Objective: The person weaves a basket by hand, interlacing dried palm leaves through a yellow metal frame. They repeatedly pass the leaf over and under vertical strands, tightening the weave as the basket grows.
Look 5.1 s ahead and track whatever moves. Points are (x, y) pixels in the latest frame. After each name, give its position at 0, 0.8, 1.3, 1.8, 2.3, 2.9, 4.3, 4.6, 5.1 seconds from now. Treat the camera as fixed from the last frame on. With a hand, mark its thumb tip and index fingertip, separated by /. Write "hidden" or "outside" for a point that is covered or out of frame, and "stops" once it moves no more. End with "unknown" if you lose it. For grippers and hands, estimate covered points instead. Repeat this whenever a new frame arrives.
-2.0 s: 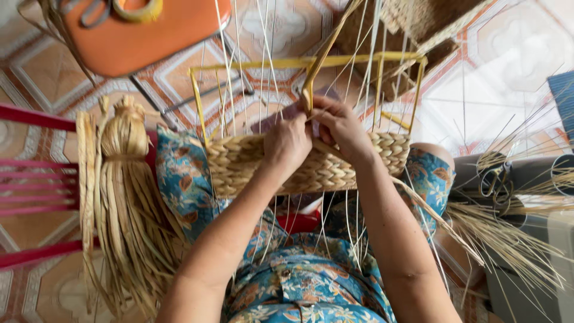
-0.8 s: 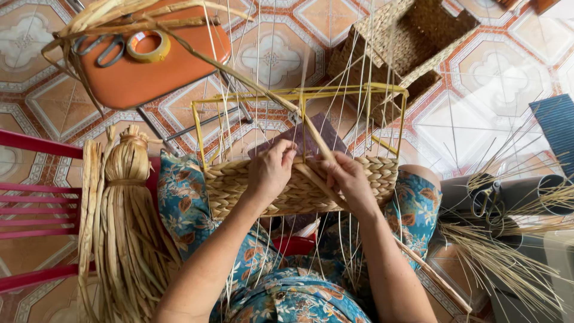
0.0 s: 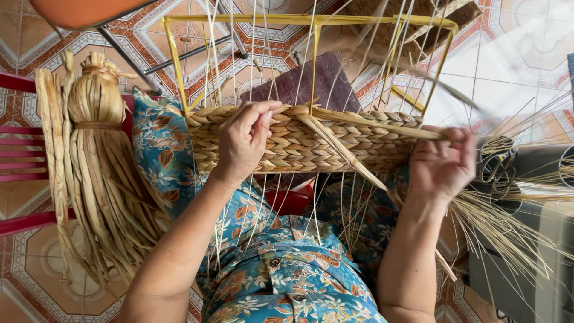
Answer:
dried palm leaf strand: (395, 129) (489, 181) (429, 182) (380, 167) (353, 129) (385, 102) (397, 110) (446, 98) (453, 102)
dried palm leaf strand: (354, 163) (368, 106) (377, 58) (366, 113) (437, 131) (442, 149) (398, 142) (386, 117) (372, 103)
left hand: (272, 112)/(277, 106) (325, 109)/(320, 112) (318, 100)/(317, 100) (331, 102)/(334, 103) (335, 104)/(338, 107) (332, 100)/(334, 100) (335, 92)/(334, 81) (355, 111)/(358, 104) (351, 97)/(354, 99)
right hand: (482, 129)/(474, 131) (382, 108)/(379, 105) (347, 82)/(343, 78) (369, 119)/(376, 105) (359, 136)/(363, 130) (380, 73)/(374, 73) (417, 118)/(438, 89) (388, 127)/(391, 117) (380, 99)/(384, 101)

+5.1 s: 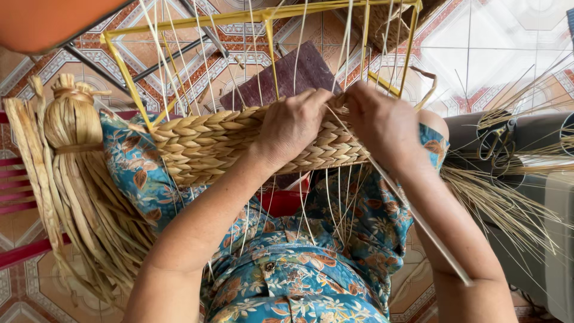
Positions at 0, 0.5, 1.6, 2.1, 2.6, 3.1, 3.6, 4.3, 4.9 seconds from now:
dried palm leaf strand: (428, 90) (435, 91) (359, 125) (408, 93) (374, 62) (437, 56) (383, 105) (464, 84) (454, 141)
dried palm leaf strand: (339, 101) (420, 53) (434, 100) (417, 123) (436, 133) (399, 150) (401, 149) (408, 62) (326, 35)
left hand: (321, 95)/(325, 97) (320, 98)/(326, 95) (321, 99)/(317, 89) (346, 101)/(338, 102) (329, 93)/(330, 90) (341, 95)/(338, 97) (335, 83)/(339, 86) (357, 94)/(350, 96) (347, 88)/(349, 94)
right hand: (351, 94)/(356, 96) (351, 81)/(343, 71) (367, 135)/(374, 122) (466, 106)/(461, 88) (366, 69)/(362, 67) (390, 86)/(388, 63) (397, 109)/(414, 109) (387, 98)/(385, 94) (373, 97)/(371, 83)

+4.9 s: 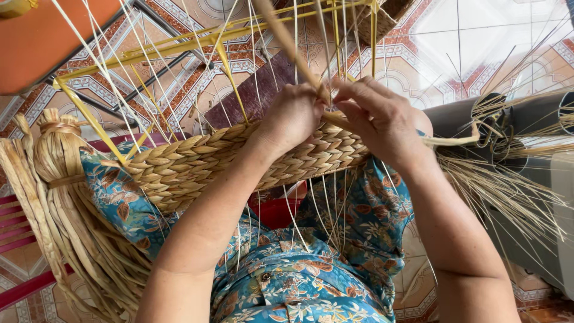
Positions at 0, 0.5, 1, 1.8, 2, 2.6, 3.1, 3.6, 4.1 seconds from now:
dried palm leaf strand: (435, 141) (440, 143) (385, 151) (374, 119) (407, 74) (391, 80) (377, 106) (500, 97) (465, 125)
dried palm leaf strand: (289, 47) (342, 95) (358, 108) (397, 103) (364, 111) (392, 132) (400, 143) (380, 108) (381, 61)
left hand: (321, 96)/(323, 102) (324, 98)/(319, 99) (327, 103)/(332, 103) (339, 116)/(336, 96) (349, 100)/(341, 98) (341, 94)/(340, 97) (343, 89)/(346, 92) (364, 108)/(362, 100) (349, 93)/(348, 91)
right hand: (344, 106)/(339, 93) (335, 112)/(334, 105) (363, 107)/(366, 87) (380, 129)/(380, 119) (390, 107)/(386, 102) (383, 84)/(378, 86) (389, 108)/(401, 110) (393, 110)/(395, 106) (377, 75)/(374, 76)

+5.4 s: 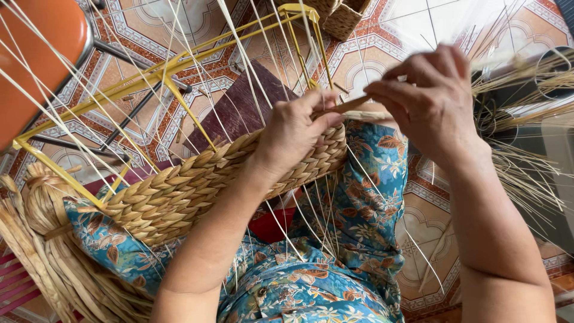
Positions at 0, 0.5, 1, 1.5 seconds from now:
dried palm leaf strand: (350, 105) (316, 49) (326, 45) (353, 45)
left hand: (336, 111)/(330, 99) (319, 90)/(318, 97) (319, 87)/(324, 94) (307, 76)/(314, 76)
right hand: (372, 101)/(371, 94) (336, 47)/(328, 36) (336, 60)/(331, 57) (353, 56)/(346, 62)

